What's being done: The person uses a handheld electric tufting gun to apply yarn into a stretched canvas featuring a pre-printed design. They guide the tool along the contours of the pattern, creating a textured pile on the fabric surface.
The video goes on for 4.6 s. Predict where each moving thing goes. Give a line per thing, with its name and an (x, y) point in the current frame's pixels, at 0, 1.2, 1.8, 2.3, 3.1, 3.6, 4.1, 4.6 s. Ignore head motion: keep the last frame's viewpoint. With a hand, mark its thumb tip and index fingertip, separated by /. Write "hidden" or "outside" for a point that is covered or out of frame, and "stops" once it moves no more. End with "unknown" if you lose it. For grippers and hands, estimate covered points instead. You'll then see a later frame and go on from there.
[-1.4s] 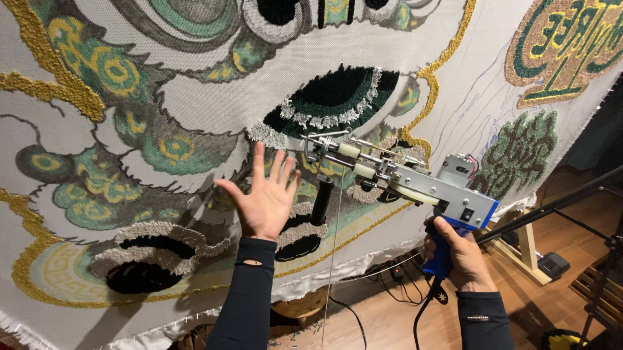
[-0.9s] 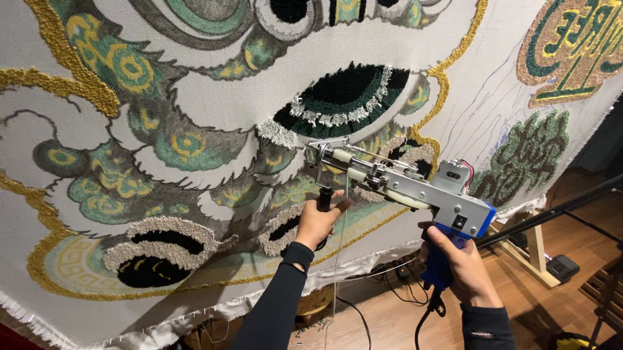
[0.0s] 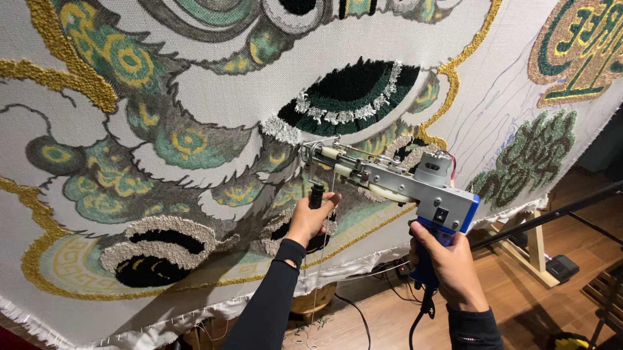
silver and blue electric tufting gun: (404, 186) (366, 189) (364, 183) (365, 177) (373, 178) (405, 184) (421, 191) (408, 192)
left hand: (338, 196)/(334, 197) (299, 173)/(290, 188) (298, 167)/(291, 177) (298, 163)/(290, 174) (302, 164)/(294, 177) (339, 180)/(344, 183) (345, 190)/(348, 190) (336, 199)/(340, 202)
right hand: (415, 227)/(418, 231) (354, 225)/(359, 232) (355, 218)/(360, 226) (356, 213)/(363, 220) (364, 213)/(370, 221) (416, 226)/(414, 232) (436, 236)/(426, 243) (420, 233)/(420, 245)

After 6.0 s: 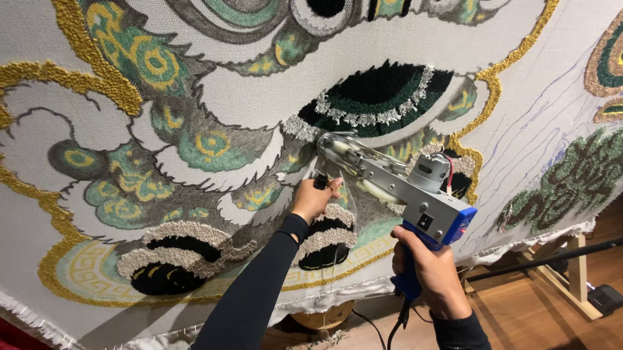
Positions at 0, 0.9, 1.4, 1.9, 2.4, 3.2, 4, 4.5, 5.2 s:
silver and blue electric tufting gun: (401, 191) (425, 192) (471, 204) (458, 207) (446, 208) (434, 204) (399, 196) (400, 192) (403, 190)
left hand: (339, 180)/(335, 186) (360, 186)/(356, 180) (384, 197)/(383, 196) (376, 197)/(377, 197) (371, 204)/(370, 203) (368, 205)/(363, 204) (342, 189)/(340, 190) (339, 177)/(336, 183) (339, 174)/(335, 180)
right hand: (398, 231)/(400, 240) (432, 237)/(435, 247) (486, 257)/(464, 250) (473, 255)/(449, 247) (463, 259)/(439, 248) (450, 252)/(430, 243) (406, 238)/(400, 233) (401, 234)/(400, 235) (404, 230)/(404, 235)

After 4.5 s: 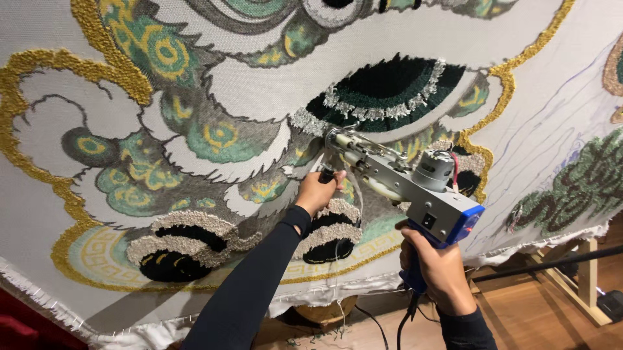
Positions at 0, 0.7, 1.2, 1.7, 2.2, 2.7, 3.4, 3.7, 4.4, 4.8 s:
silver and blue electric tufting gun: (406, 190) (409, 187) (413, 187) (434, 191) (474, 206) (455, 208) (440, 206) (433, 201) (407, 192) (409, 189)
left hand: (345, 174)/(342, 179) (345, 171)/(341, 176) (346, 170)/(341, 178) (367, 183)/(361, 174) (391, 199)/(388, 199) (381, 208)/(380, 210) (370, 209)/(369, 213) (366, 208)/(365, 211) (343, 179)/(336, 190) (342, 176)/(337, 189)
right hand: (406, 232)/(405, 233) (409, 228)/(409, 233) (413, 230)/(410, 233) (444, 241)/(443, 249) (491, 262)/(476, 263) (473, 263)/(473, 280) (456, 256)/(454, 264) (447, 253)/(439, 253) (409, 237)/(406, 241) (411, 235)/(406, 239)

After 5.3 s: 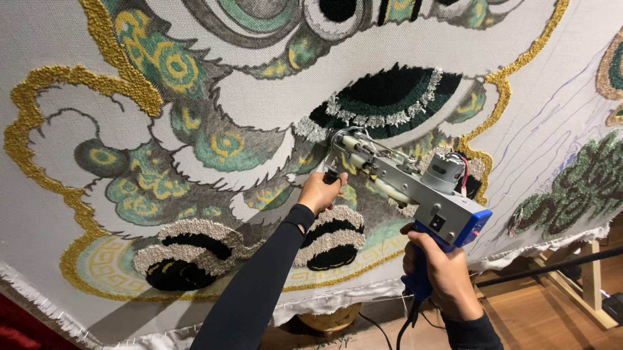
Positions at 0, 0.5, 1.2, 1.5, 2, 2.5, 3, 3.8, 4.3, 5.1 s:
silver and blue electric tufting gun: (413, 190) (415, 191) (433, 199) (437, 201) (461, 211) (468, 220) (449, 216) (439, 210) (411, 203) (405, 199)
left hand: (348, 175)/(340, 187) (349, 176)/(343, 189) (372, 187)/(372, 183) (374, 191)/(375, 188) (387, 203)/(391, 200) (393, 212)/(393, 212) (376, 215)/(376, 220) (371, 209)/(370, 209) (353, 193)/(351, 198) (348, 181)/(342, 192)
right hand: (414, 234)/(408, 235) (415, 235)/(411, 238) (445, 248)/(435, 245) (452, 254)/(434, 240) (481, 266)/(468, 266) (490, 278)/(461, 262) (467, 270)/(443, 256) (454, 260)/(439, 255) (419, 248)/(410, 246) (409, 244)/(401, 245)

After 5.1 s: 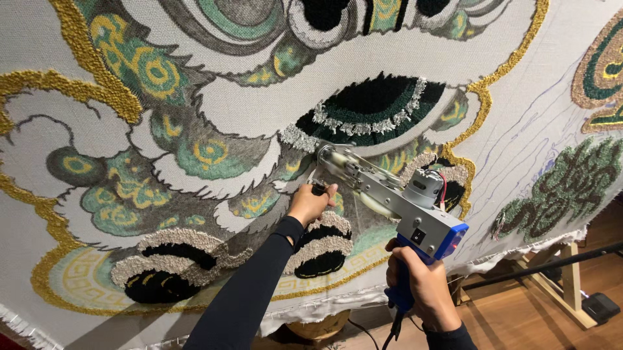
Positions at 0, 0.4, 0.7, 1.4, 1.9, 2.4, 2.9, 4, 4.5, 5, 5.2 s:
silver and blue electric tufting gun: (393, 202) (396, 201) (399, 200) (407, 200) (436, 215) (452, 221) (461, 226) (433, 222) (430, 221) (424, 217) (414, 207)
left hand: (337, 185)/(331, 196) (337, 183)/(330, 196) (338, 183)/(332, 194) (344, 185)/(338, 195) (370, 200)/(367, 192) (380, 203)/(371, 190) (381, 212)/(384, 209) (359, 220)/(364, 219) (356, 219)/(362, 223) (359, 215)/(355, 218) (350, 206)/(338, 215)
right hand: (398, 248)/(390, 249) (399, 246)/(390, 245) (402, 245)/(392, 245) (410, 248)/(396, 242) (450, 270)/(426, 256) (465, 281)/(438, 261) (473, 288)/(443, 266) (445, 277)/(421, 262) (444, 275)/(421, 261) (437, 268)/(417, 257) (426, 258)/(417, 256)

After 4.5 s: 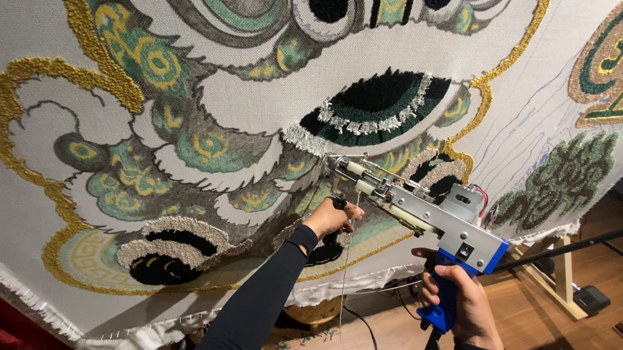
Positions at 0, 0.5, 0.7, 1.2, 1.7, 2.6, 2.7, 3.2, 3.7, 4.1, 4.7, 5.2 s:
silver and blue electric tufting gun: (428, 215) (422, 211) (412, 201) (396, 195) (396, 200) (398, 197) (399, 197) (401, 196) (405, 196) (407, 193) (452, 201) (439, 211)
left hand: (354, 212)/(360, 216) (358, 208)/(353, 210) (349, 198)/(336, 207) (308, 186)/(299, 180) (306, 182)/(294, 175) (308, 177)/(297, 172) (309, 176)/(298, 171) (310, 177)/(298, 171) (311, 176)/(300, 171) (330, 179)/(319, 184) (374, 192)/(378, 194) (369, 202)/(369, 200)
right hand: (440, 269)/(417, 254) (433, 262)/(414, 250) (423, 252)/(414, 249) (402, 242)/(394, 234) (394, 244)/(387, 243) (395, 242)/(389, 240) (396, 241)/(389, 241) (399, 243)/(392, 241) (402, 243)/(393, 241) (410, 241)/(400, 238) (467, 259)/(441, 245) (456, 265)/(432, 254)

